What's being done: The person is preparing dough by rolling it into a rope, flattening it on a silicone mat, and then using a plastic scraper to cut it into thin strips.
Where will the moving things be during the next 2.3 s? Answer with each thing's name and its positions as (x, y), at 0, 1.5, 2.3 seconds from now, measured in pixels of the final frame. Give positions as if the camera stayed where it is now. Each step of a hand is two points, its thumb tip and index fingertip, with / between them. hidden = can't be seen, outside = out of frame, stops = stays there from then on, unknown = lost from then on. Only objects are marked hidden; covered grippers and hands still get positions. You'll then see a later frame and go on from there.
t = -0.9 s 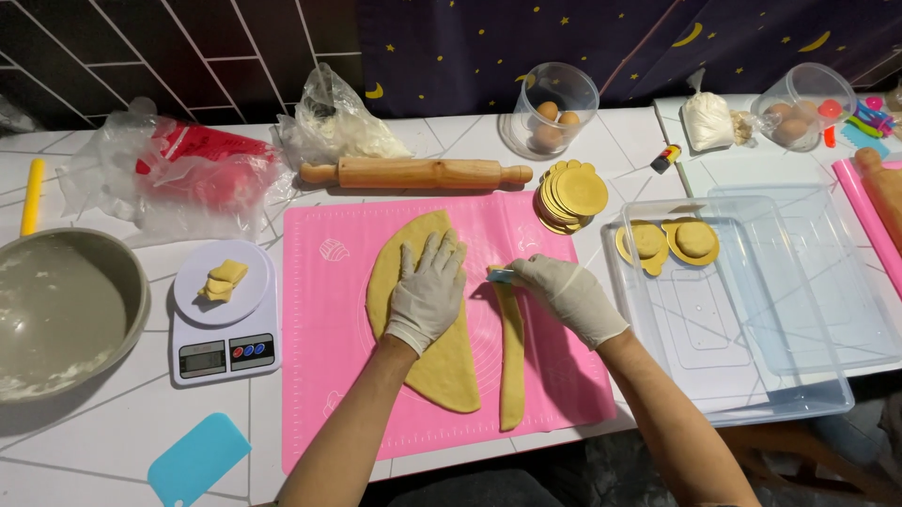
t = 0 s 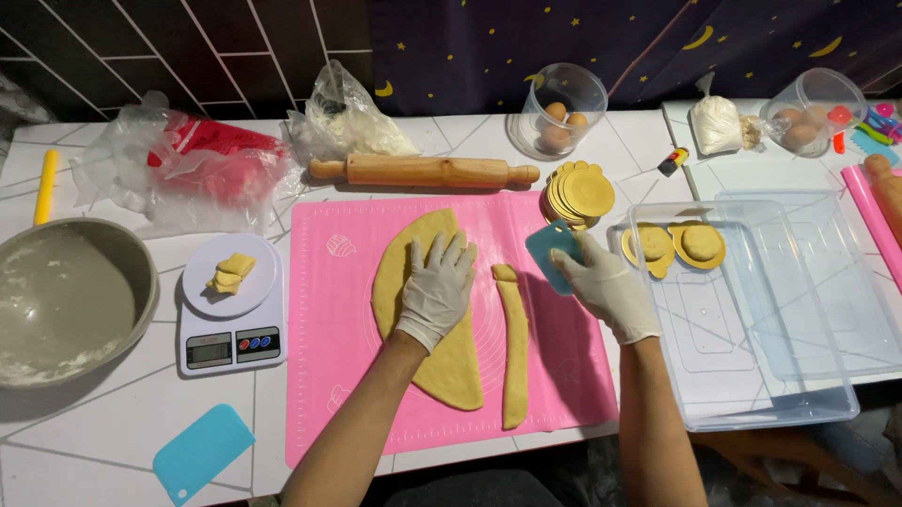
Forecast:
small piece of dough: (503, 273) (237, 267) (234, 269)
left hand: (474, 271)/(475, 249) (219, 276)/(235, 269) (462, 280)/(450, 244)
right hand: (534, 253)/(547, 241) (550, 243)/(554, 227) (549, 242)/(554, 226)

